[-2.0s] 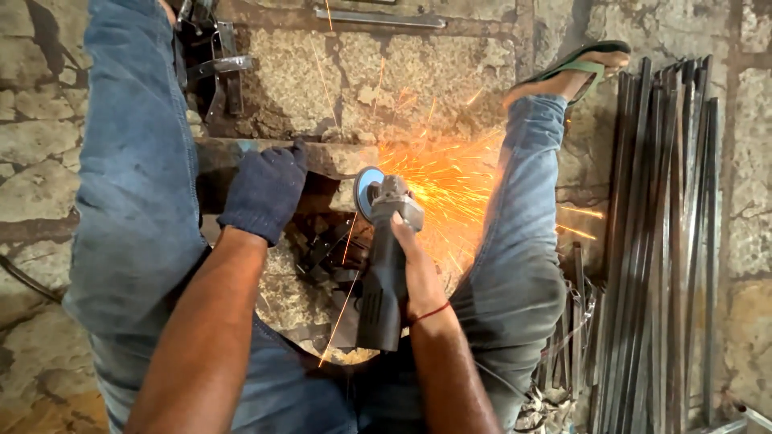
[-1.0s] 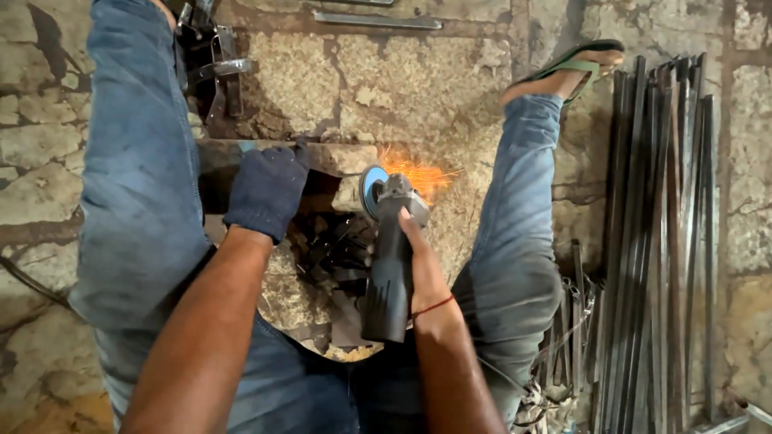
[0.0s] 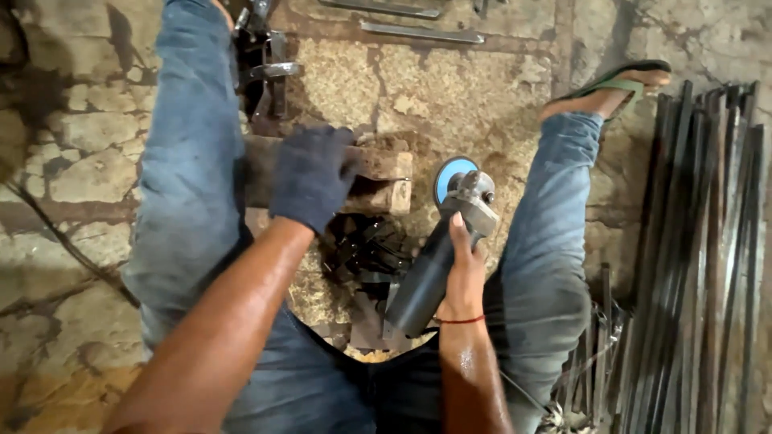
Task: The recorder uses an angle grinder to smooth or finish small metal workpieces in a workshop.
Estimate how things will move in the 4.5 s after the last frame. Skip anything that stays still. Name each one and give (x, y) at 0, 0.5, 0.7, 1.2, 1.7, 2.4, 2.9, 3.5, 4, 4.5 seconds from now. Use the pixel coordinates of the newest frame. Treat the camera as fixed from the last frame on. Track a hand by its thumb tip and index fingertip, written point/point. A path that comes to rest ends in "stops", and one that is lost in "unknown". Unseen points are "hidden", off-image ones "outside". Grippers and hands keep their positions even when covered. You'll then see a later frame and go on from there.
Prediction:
angle grinder with blue disc: (442, 250) (441, 247) (446, 246) (450, 247) (449, 246) (446, 246) (439, 245) (425, 252) (416, 246) (423, 241)
bent metal strip with holes: (338, 145) (361, 156) (353, 146) (345, 159) (346, 160) (348, 158) (354, 181) (361, 181) (372, 184) (379, 175)
left hand: (355, 155)/(348, 147) (371, 164)/(369, 160) (345, 141)/(336, 129) (317, 137)/(325, 144) (309, 150)/(325, 161) (313, 147)/(318, 159) (322, 176)/(324, 168) (331, 178)/(332, 183) (333, 185)/(334, 190) (303, 206)/(303, 209)
right hand: (459, 218)/(444, 229) (457, 221)/(447, 230) (461, 220)/(448, 225) (465, 218)/(455, 224) (462, 217)/(449, 225) (459, 218)/(447, 224) (450, 218)/(440, 227) (427, 223)/(428, 225) (408, 217)/(417, 217) (418, 212)/(420, 213)

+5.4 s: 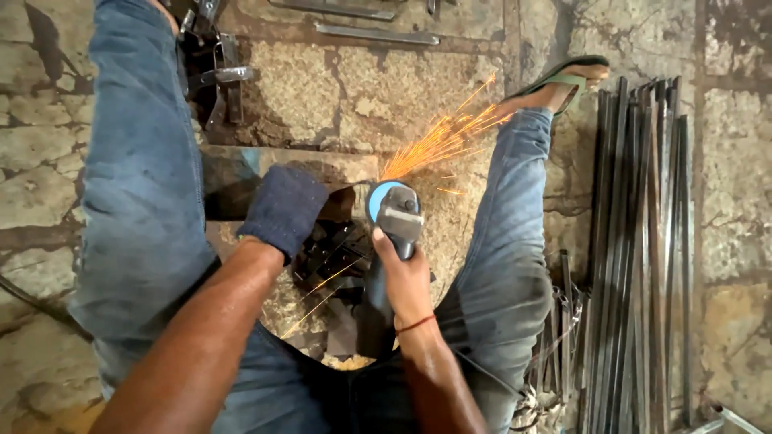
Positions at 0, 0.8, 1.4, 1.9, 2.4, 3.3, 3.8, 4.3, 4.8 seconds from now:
angle grinder with blue disc: (386, 263) (385, 258) (379, 248) (379, 258) (378, 257) (381, 260) (380, 246) (406, 246) (410, 239)
bent metal strip with holes: (334, 190) (332, 181) (335, 182) (335, 184) (334, 181) (332, 187) (333, 188) (331, 143) (298, 197)
left hand: (310, 198)/(309, 201) (310, 194)/(309, 197) (313, 194)/(312, 197) (312, 195)/(312, 196) (313, 194)/(314, 196) (307, 209)/(306, 205) (313, 201)/(313, 202) (332, 169)/(333, 160) (297, 159)/(292, 156)
right hand: (378, 233)/(383, 234) (381, 227)/(382, 228) (373, 222)/(378, 221) (374, 227)/(377, 225) (368, 229)/(373, 228) (376, 229)/(379, 227) (370, 218)/(376, 220) (416, 215)/(414, 216) (416, 207)/(411, 211)

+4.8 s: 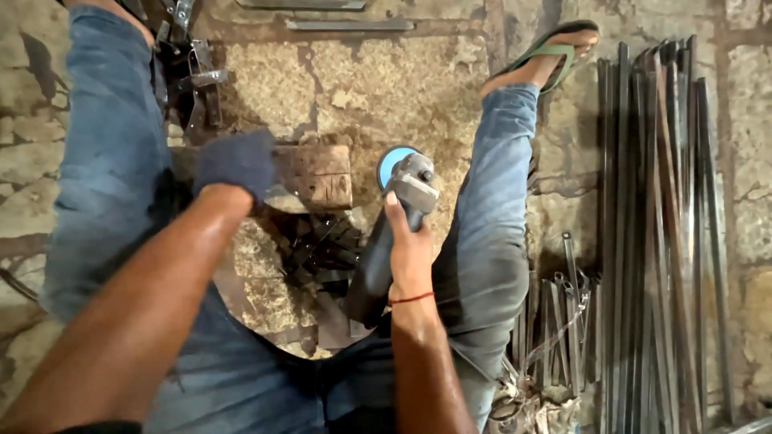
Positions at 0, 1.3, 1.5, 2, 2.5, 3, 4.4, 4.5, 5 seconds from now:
angle grinder with blue disc: (388, 234) (360, 223) (348, 218) (344, 212) (334, 214) (326, 219) (346, 223) (359, 223) (364, 226)
bent metal strip with holes: (275, 193) (285, 167) (282, 169) (284, 170) (279, 172) (278, 174) (281, 169) (283, 165) (287, 165)
left hand: (271, 153)/(267, 150) (255, 155)/(259, 159) (252, 158)/(257, 161) (255, 157)/(260, 164) (253, 158)/(259, 162) (254, 158)/(259, 164) stops
right hand: (393, 201)/(390, 204) (345, 198)/(358, 199) (327, 196)/(341, 195) (319, 192)/(340, 192) (303, 198)/(330, 195) (297, 198)/(323, 200) (327, 196)/(345, 200) (342, 196)/(359, 200) (348, 198)/(364, 206)

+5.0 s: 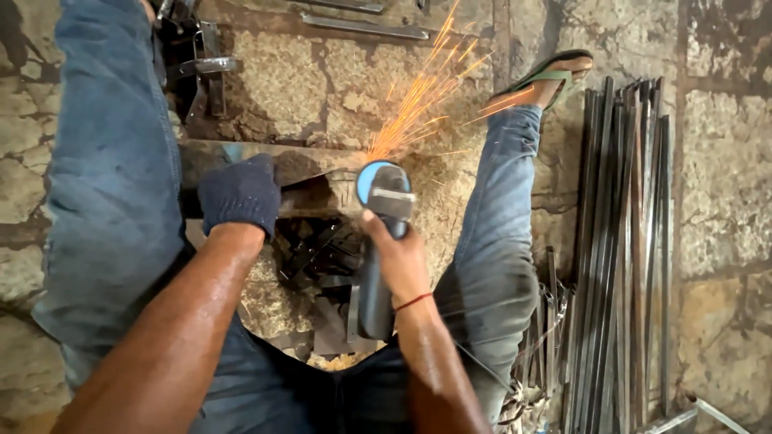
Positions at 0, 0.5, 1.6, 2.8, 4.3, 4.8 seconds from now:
angle grinder with blue disc: (381, 245) (390, 244) (384, 246) (366, 226) (390, 240) (384, 240)
right hand: (369, 218)/(379, 224) (379, 218)/(386, 221) (375, 215)/(377, 220) (352, 203)/(365, 210) (382, 210)/(388, 217) (375, 213)/(378, 221)

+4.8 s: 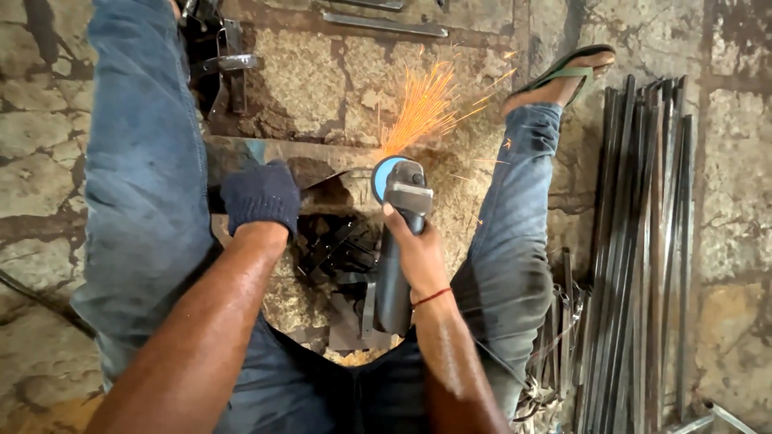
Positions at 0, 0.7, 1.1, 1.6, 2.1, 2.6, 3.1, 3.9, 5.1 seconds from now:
angle grinder with blue disc: (398, 240) (384, 241) (403, 239) (378, 234) (398, 237) (388, 231) (388, 230) (406, 245) (388, 266)
left hand: (284, 177)/(281, 183) (283, 173)/(281, 180) (282, 174)/(280, 181) (281, 174)/(278, 184) (279, 170)/(272, 161) (289, 172)/(278, 168) (289, 170)/(269, 166) (314, 187)/(300, 179) (308, 192)/(315, 186)
right hand: (389, 212)/(391, 220) (372, 215)/(379, 217) (397, 210)/(399, 213) (362, 213)/(372, 215) (385, 217)/(395, 214) (370, 218)/(384, 210) (371, 216)/(386, 209) (403, 219)/(404, 221) (397, 226)/(378, 244)

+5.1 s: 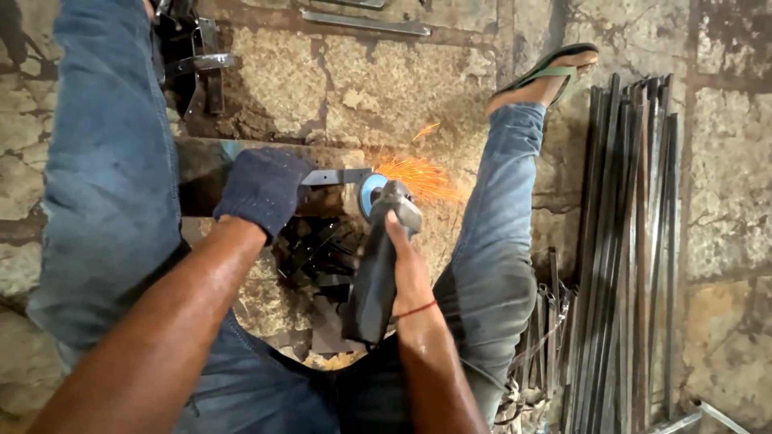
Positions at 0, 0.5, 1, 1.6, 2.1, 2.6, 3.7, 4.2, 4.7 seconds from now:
left hand: (299, 179)/(305, 173) (290, 177)/(304, 172) (302, 183)/(305, 176) (299, 177)/(304, 174) (292, 174)/(297, 173) (285, 161)/(290, 167) (306, 172)/(314, 163) stops
right hand: (390, 214)/(370, 233) (398, 215)/(373, 236) (400, 207)/(376, 221) (387, 216)/(368, 233) (397, 208)/(376, 223) (409, 218)/(387, 234) (401, 210)/(371, 230) (410, 202)/(374, 225) (411, 206)/(376, 216)

